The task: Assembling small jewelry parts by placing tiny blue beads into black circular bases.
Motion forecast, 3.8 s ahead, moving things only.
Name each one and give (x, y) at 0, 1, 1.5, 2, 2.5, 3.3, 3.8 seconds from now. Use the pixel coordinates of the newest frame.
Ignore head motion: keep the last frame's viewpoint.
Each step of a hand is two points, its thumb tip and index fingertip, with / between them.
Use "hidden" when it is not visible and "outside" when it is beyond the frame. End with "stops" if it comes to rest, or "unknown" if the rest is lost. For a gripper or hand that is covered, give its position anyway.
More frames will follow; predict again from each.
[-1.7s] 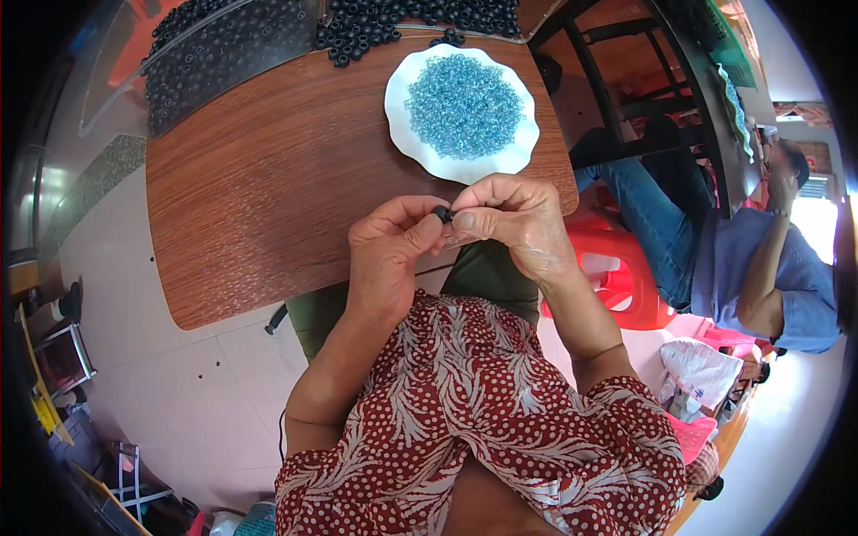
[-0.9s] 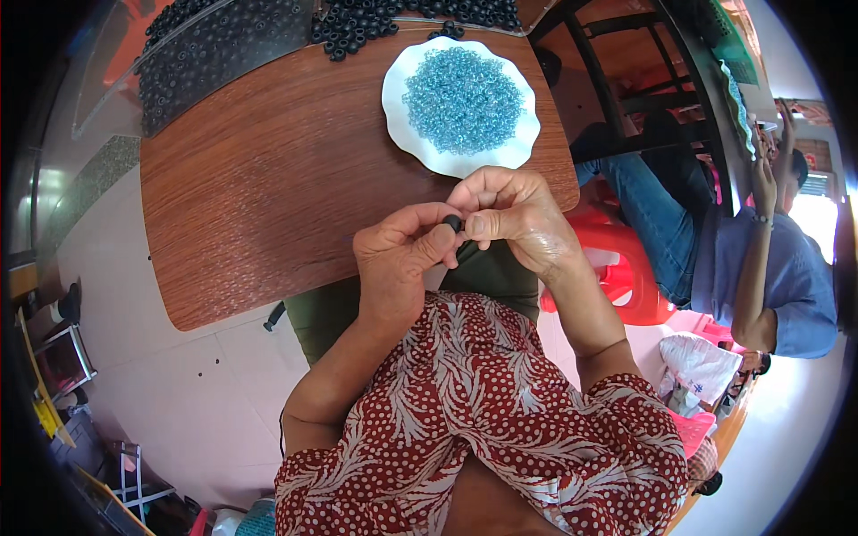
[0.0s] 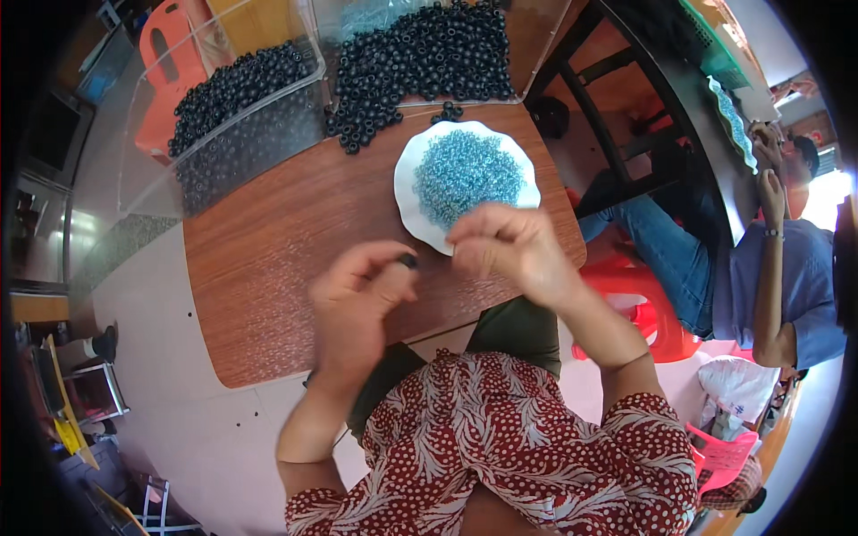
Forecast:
black round bead base: hidden hidden (425, 146) (426, 239) (415, 261) stops
left hand: (404, 266)/(405, 257) (332, 180)/(307, 147) (386, 214)/(389, 201) (416, 234)/(424, 227) (408, 260)/(419, 256) (405, 263)/(414, 255) (402, 263)/(411, 255)
right hand: (461, 251)/(455, 240) (426, 117)/(428, 108) (434, 151)/(435, 135) (436, 243)/(423, 225) (489, 242)/(482, 228) stops

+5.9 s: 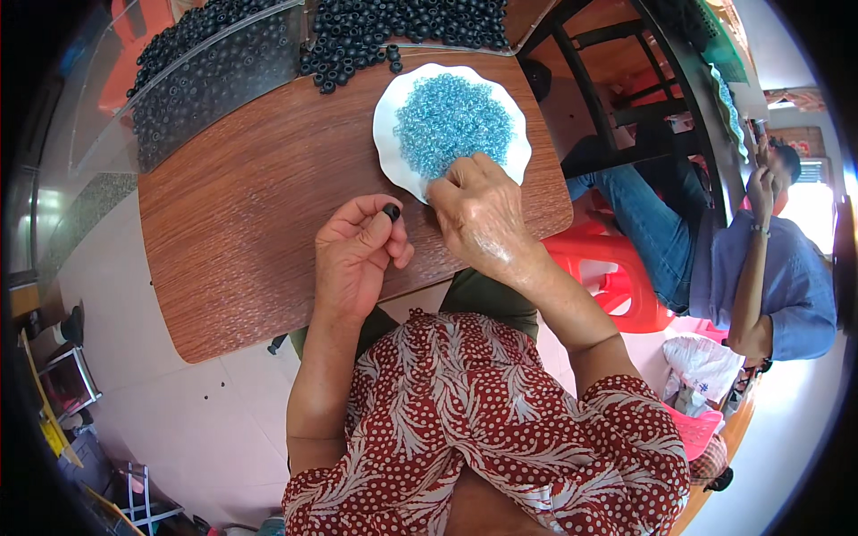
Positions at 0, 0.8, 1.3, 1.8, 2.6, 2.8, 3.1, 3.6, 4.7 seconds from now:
black round bead base: (391, 212) (396, 216) (410, 224) (403, 212) (416, 223) (417, 222) (405, 200) (388, 179) (382, 183)
tiny translucent blue bead: hidden (418, 209) hidden hidden hidden hidden hidden (389, 178) (383, 183)
left hand: (382, 213)/(392, 204) (387, 217)/(398, 207) (404, 226)/(411, 214) (392, 213)/(406, 202) (407, 228)/(420, 215) (410, 226)/(423, 214) (400, 205)/(413, 196) (378, 180)/(391, 175) (372, 185)/(385, 178)
right hand: (450, 201)/(440, 193) (434, 214)/(439, 203) (429, 229)/(438, 223) (427, 222)/(423, 204) (429, 221)/(440, 207) (427, 226)/(435, 214) (419, 203)/(424, 190) (370, 27)/(386, 20) (403, 87)/(401, 101)

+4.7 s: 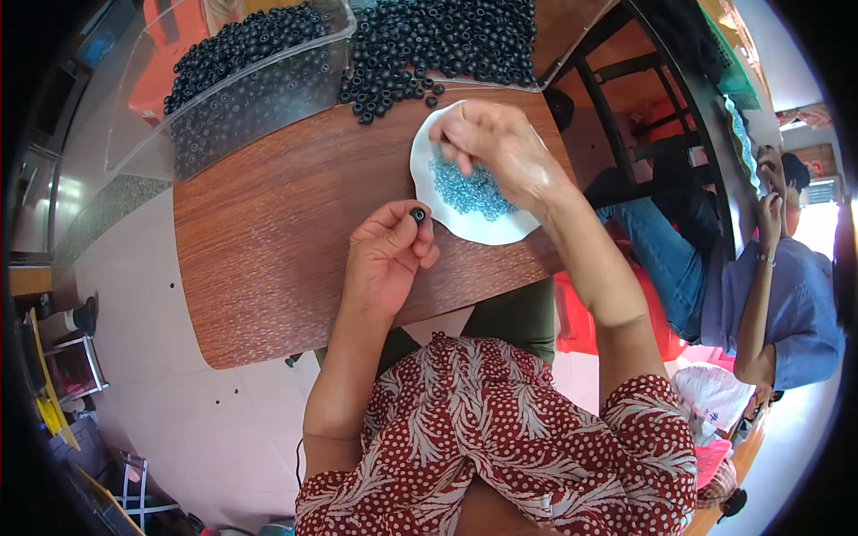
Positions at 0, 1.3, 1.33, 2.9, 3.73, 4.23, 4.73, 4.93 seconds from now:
black round bead base: (418, 214) (429, 254) (429, 255) (458, 268) (465, 271) (469, 273) (471, 274) (473, 283)
tiny translucent blue bead: (420, 214) (430, 254) (430, 255) hidden hidden hidden hidden hidden
small black ring cap: hidden (473, 250) (473, 250) (468, 273) (474, 274) (477, 274) (477, 274) (478, 283)
left hand: (409, 216)/(421, 210) (417, 256)/(432, 247) (417, 257)/(432, 248) (448, 268)/(458, 258) (454, 270)/(466, 263) (459, 269)/(469, 264) (460, 270)/(469, 264) (467, 279)/(473, 272)
right hand: (442, 125)/(438, 138) (482, 241)/(465, 239) (481, 244)/(464, 241) (477, 276)/(474, 268) (480, 278)/(480, 261) (497, 279)/(486, 263) (485, 279)/(482, 265) (485, 288)/(484, 276)

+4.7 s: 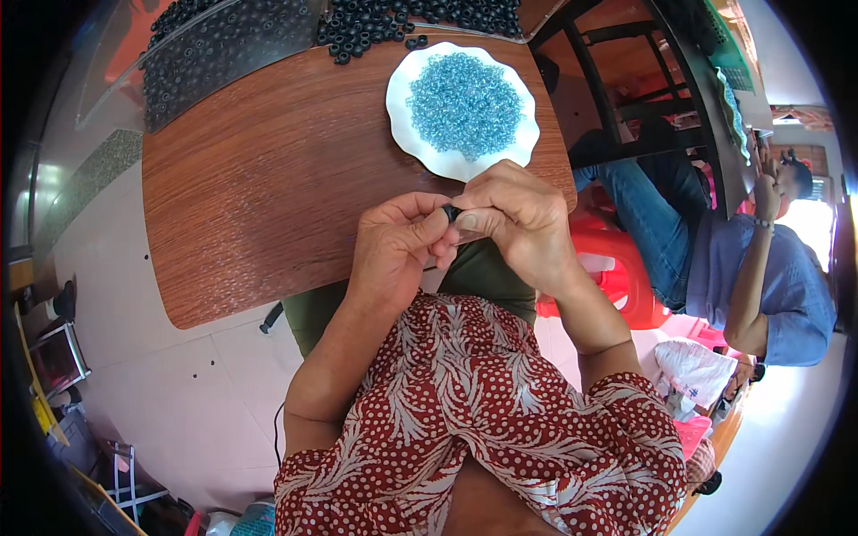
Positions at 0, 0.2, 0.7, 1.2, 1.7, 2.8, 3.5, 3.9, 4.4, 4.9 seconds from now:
black round bead base: (449, 212) (452, 221) (466, 237) (451, 224) outside hidden hidden hidden hidden hidden
black round bead base: hidden hidden hidden hidden hidden (419, 133) (426, 175) (436, 186) (433, 199) (418, 180)
left hand: (438, 209)/(447, 203) (445, 218)/(452, 212) (463, 236)/(468, 228) (447, 225)/(453, 218) outside (404, 130)/(417, 124) (401, 166)/(426, 172) (414, 180)/(443, 181) (415, 192)/(435, 199) (405, 177)/(421, 177)
right hand: (465, 217)/(461, 201) (464, 226)/(463, 213) (474, 250)/(465, 222) (464, 239)/(455, 210) (453, 26)/(451, 17) (432, 146)/(419, 116) (439, 186)/(430, 158) (442, 207)/(438, 173) (439, 213)/(432, 188) (431, 189)/(420, 164)

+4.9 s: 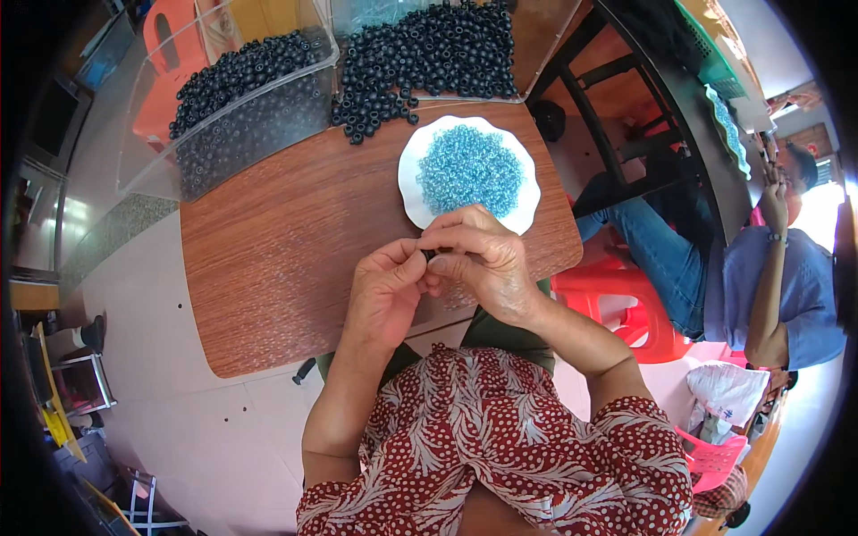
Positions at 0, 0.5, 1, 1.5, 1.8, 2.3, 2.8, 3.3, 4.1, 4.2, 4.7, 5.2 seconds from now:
black round bead base: (429, 253) (401, 234) (401, 233) (402, 232) (404, 233) (405, 232) (404, 230) (404, 233) (407, 238) (411, 243) (430, 263) (443, 266)
small black ring cap: hidden hidden hidden hidden hidden hidden hidden hidden (436, 224) (436, 234) (443, 262) (451, 265)
left hand: (417, 251)/(432, 249) (392, 232)/(404, 233) (391, 232)/(404, 234) (391, 231)/(408, 229) (391, 234)/(408, 230) (392, 233)/(410, 227) (392, 230)/(410, 227) (391, 236)/(406, 228) (396, 240)/(407, 233) (398, 244)/(412, 237) (416, 262)/(432, 253) (430, 266)/(443, 256)
right hand: (441, 259)/(428, 239) (506, 115)/(505, 113) (469, 83)/(470, 76) (433, 23)/(427, 20) (427, 5)/(417, 1) (402, 18)/(404, 18) (406, 23)/(405, 21) (406, 57)/(402, 54) (444, 231)/(441, 214) (444, 242)/(442, 226) (454, 269)/(451, 254) (463, 269)/(463, 257)

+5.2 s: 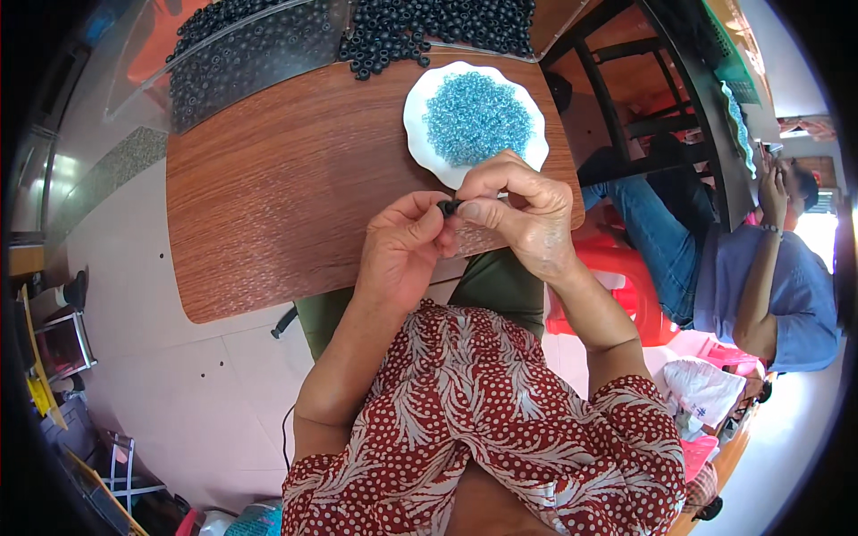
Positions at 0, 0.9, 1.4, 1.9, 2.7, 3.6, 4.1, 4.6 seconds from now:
black round bead base: (444, 208) (431, 210) stops
small black ring cap: (454, 205) (441, 221) (434, 228) stops
left hand: (430, 206)/(445, 198) (422, 210)/(430, 203) stops
right hand: (466, 212)/(468, 198) (452, 231)/(451, 218) (487, 158)/(481, 141) (481, 156)/(478, 146) (511, 185)/(492, 173) (494, 181)/(482, 171) (491, 185)/(481, 175) (485, 182)/(487, 166)

